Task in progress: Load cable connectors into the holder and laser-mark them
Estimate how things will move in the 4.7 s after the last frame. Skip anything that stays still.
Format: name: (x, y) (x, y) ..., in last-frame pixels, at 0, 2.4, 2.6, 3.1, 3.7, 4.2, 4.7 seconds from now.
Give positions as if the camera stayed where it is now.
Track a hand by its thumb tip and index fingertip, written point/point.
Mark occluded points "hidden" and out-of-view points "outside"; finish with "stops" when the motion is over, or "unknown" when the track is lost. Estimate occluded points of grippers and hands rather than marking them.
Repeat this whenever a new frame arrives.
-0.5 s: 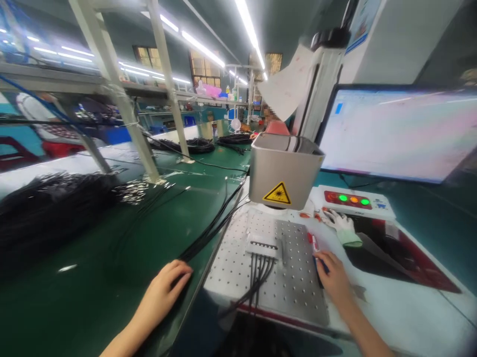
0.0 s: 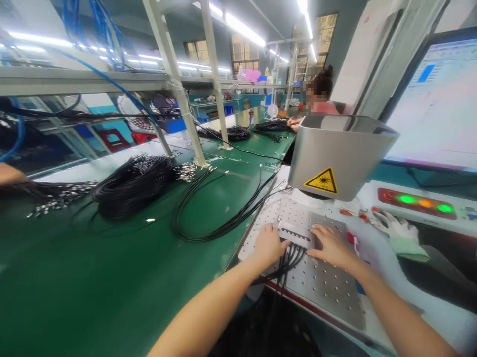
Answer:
slotted metal connector holder: (294, 235) (175, 275) (168, 280) stops
bunch of black cables with metal connectors: (283, 270) (124, 344) (125, 326) (121, 343) (105, 356) (119, 356) (118, 353)
left hand: (287, 241)/(280, 235) (140, 306)/(133, 293) (142, 311)/(137, 295) (140, 316)/(136, 312) (130, 305)/(121, 318) (149, 332)/(140, 323) (143, 329)/(131, 334)
right hand: (309, 247)/(309, 231) (192, 285)/(171, 255) (186, 298)/(168, 256) (181, 313)/(164, 257) (178, 315)/(164, 260) (179, 313)/(164, 259) (184, 305)/(166, 257)

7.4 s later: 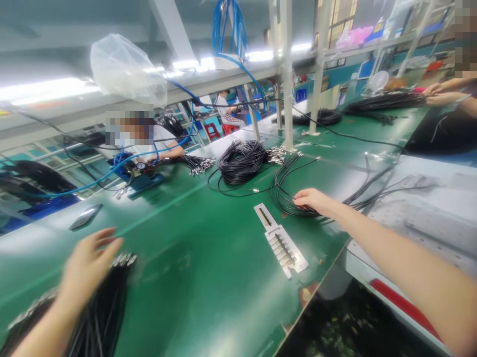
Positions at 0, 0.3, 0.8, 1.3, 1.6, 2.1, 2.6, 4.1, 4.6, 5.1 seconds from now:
bunch of black cables with metal connectors: hidden hidden hidden hidden hidden hidden hidden hidden (188, 253) (186, 338)
looped bundle of black cables: (302, 205) (305, 205) (311, 198) (318, 196) (318, 204) (314, 214) (342, 212) hidden (301, 209) (301, 209)
left hand: (127, 234)/(128, 227) (280, 222)/(284, 207) (298, 222)/(292, 213) (299, 212)/(292, 211) (273, 173)/(284, 183) (303, 139)/(300, 145) (301, 157)/(305, 179) unknown
right hand: (294, 203)/(295, 202) (294, 200)/(299, 197) (296, 181)/(300, 177) (307, 124)/(314, 135) (310, 203)/(314, 211) (324, 226)/(313, 220) (352, 230)/(342, 214) unknown

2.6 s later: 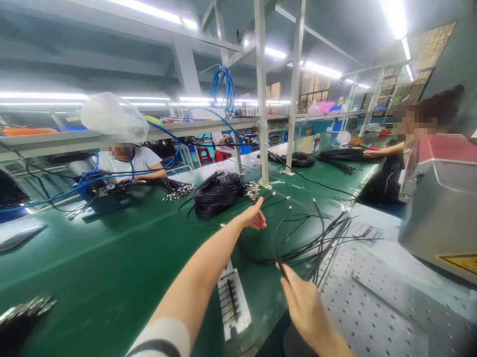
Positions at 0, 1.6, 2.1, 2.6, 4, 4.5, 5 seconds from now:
bunch of black cables with metal connectors: hidden hidden (120, 301) outside (140, 349) (146, 341) (136, 345)
looped bundle of black cables: (287, 260) hidden (257, 251) stops

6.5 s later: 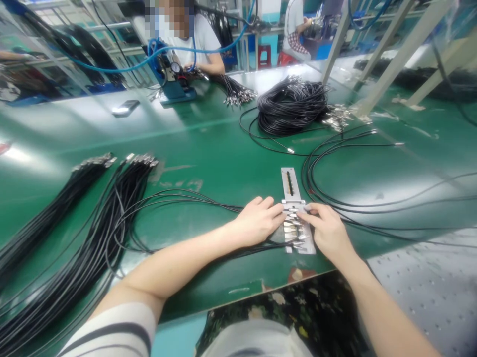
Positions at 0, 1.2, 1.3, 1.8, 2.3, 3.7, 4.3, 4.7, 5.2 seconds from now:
left hand: (278, 220)/(283, 216) (281, 226)/(284, 222) (281, 227)/(283, 223) (269, 242)/(264, 241) (271, 227)/(271, 229) (275, 248)/(271, 244) (272, 230)/(268, 236) (273, 235)/(288, 230) (281, 247)/(282, 237)
right hand: (315, 218)/(297, 213) (315, 227)/(299, 221) (314, 227)/(298, 221) (321, 236)/(302, 233) (323, 235)/(303, 228) (327, 234)/(305, 227) (324, 238)/(303, 233) (318, 237)/(302, 235) (325, 236)/(307, 235)

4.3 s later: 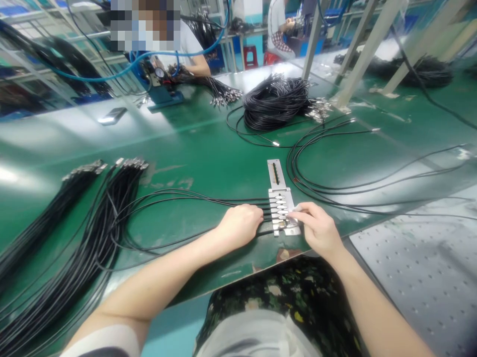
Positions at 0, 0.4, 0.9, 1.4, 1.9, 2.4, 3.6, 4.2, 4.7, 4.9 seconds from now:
slotted metal connector holder: (283, 208) (283, 208) (283, 208) (283, 208) (283, 208) (283, 208) (285, 206) (296, 216) (290, 214) (301, 219)
bunch of black cables with metal connectors: (209, 210) (213, 209) (209, 211) (207, 212) (211, 211) (211, 210) (215, 202) (220, 202) (210, 210) (223, 214)
left hand: (260, 217)/(257, 223) (261, 222)/(275, 217) (268, 231)/(269, 223) (256, 224)/(255, 229) (262, 230)/(273, 222) (270, 230)/(278, 222) (287, 236)/(293, 227) (277, 234)/(286, 224) (278, 200)/(284, 195) (294, 206)/(298, 203)
right hand: (307, 219)/(288, 216) (302, 219)/(288, 219) (308, 217)/(292, 218) (313, 218)/(296, 217) (305, 225)/(289, 224) (303, 223)/(290, 225) (271, 159)/(266, 154) (297, 198)/(293, 197) (281, 241)/(291, 228) (293, 240)/(303, 239)

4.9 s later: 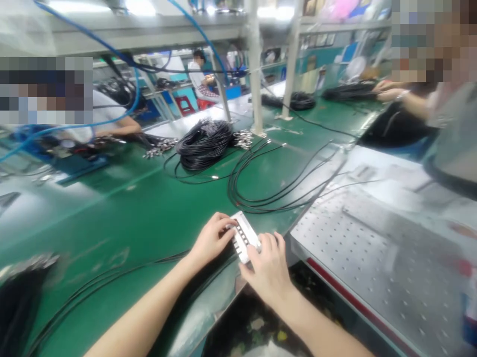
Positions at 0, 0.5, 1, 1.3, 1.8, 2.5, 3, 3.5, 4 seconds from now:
slotted metal connector holder: (244, 236) (356, 241) (367, 235) (374, 236) (371, 233) stops
bunch of black cables with metal connectors: (164, 270) (325, 265) (345, 264) stops
red and white marker pen: hidden outside outside outside outside (395, 232) (412, 237) (438, 251) outside
left hand: (236, 227)/(240, 222) (331, 228)/(337, 227) (343, 229)/(345, 230) (343, 233)/(351, 231) (340, 232)/(347, 232) (345, 232)/(347, 232) (346, 233)/(349, 231) (343, 232)/(349, 232) (342, 231)/(347, 231)
right hand: (244, 259)/(251, 254) (369, 258)/(370, 254) (385, 253)/(386, 250) (385, 256)/(388, 253) outside (371, 224)/(371, 229) (386, 231)/(390, 240) (405, 241)/(412, 252) (472, 254)/(466, 245)

